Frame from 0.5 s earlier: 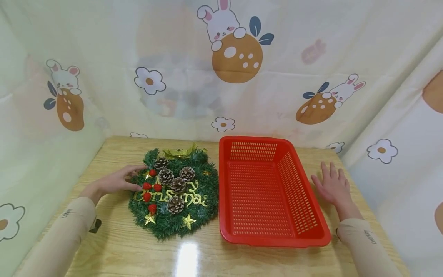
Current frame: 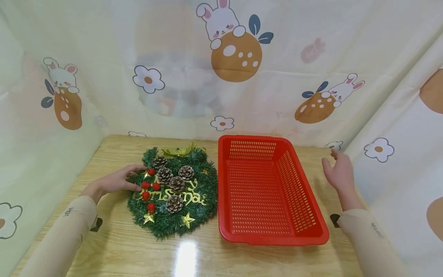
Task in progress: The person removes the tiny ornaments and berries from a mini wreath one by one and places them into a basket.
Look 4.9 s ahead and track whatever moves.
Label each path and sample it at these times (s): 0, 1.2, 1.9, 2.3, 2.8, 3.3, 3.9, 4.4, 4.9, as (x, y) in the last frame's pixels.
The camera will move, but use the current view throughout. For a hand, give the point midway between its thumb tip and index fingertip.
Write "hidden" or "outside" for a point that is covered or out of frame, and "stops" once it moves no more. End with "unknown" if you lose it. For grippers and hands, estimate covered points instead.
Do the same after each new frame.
white-tipped pine cone: (186, 173) (186, 173) (186, 173) (186, 173) (186, 174) (185, 172) (185, 163) (184, 155) (191, 148)
right hand: (332, 153) (235, 131) (189, 143) (184, 152) (188, 165) (194, 169) (191, 160) (189, 152) (193, 146)

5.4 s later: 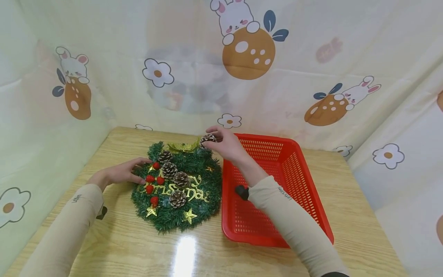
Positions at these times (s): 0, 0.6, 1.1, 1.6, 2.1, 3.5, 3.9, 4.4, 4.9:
white-tipped pine cone: (208, 141) (226, 144) (239, 148) (240, 158) (238, 162) stops
right hand: (212, 138) (231, 140) (244, 145) (246, 155) (244, 158) (238, 135) (222, 128) (199, 129) (182, 142)

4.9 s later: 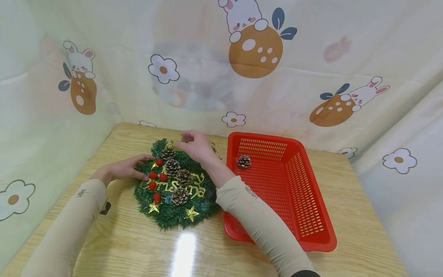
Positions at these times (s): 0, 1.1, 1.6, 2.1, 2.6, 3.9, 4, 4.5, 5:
white-tipped pine cone: (172, 167) (172, 166) (172, 167) (172, 166) (173, 161) (195, 141) (197, 139) (208, 135) (228, 135)
right hand: (186, 139) (180, 159) (178, 163) (179, 164) (179, 159) (203, 136) (204, 135) (214, 132) (235, 130)

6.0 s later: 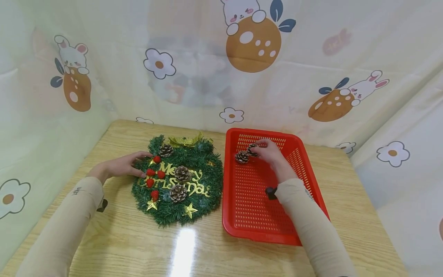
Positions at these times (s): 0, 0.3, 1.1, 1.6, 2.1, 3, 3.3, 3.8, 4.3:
white-tipped pine cone: (253, 149) (257, 152) (257, 158) stops
right hand: (260, 145) (264, 146) (262, 153) (262, 147) (253, 134) (216, 130) (204, 133) (191, 141) (183, 154)

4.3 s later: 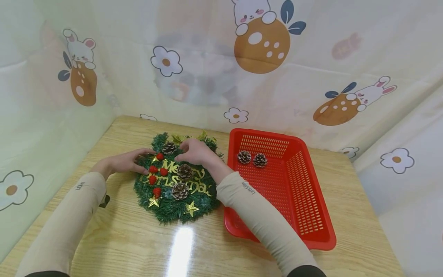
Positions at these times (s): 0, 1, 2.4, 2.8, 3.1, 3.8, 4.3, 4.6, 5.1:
white-tipped pine cone: (184, 172) (185, 171) (191, 142) (198, 135) (206, 133) (224, 133) (239, 134) (247, 138) (261, 146)
right hand: (186, 152) (188, 167) (194, 139) (200, 132) (207, 129) (225, 127) (240, 129) (249, 134) (264, 141)

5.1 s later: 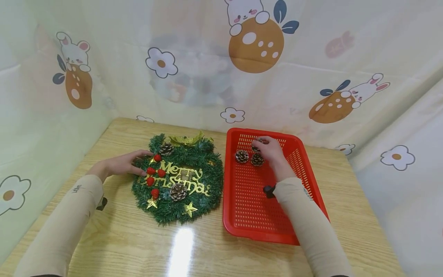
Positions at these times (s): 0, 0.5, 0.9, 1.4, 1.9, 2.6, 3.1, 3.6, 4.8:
white-tipped pine cone: (258, 145) (268, 150) (272, 153) (273, 158) stops
right hand: (261, 140) (271, 144) (276, 148) (276, 153) (276, 154) (272, 143) (241, 127) (212, 121) (178, 141)

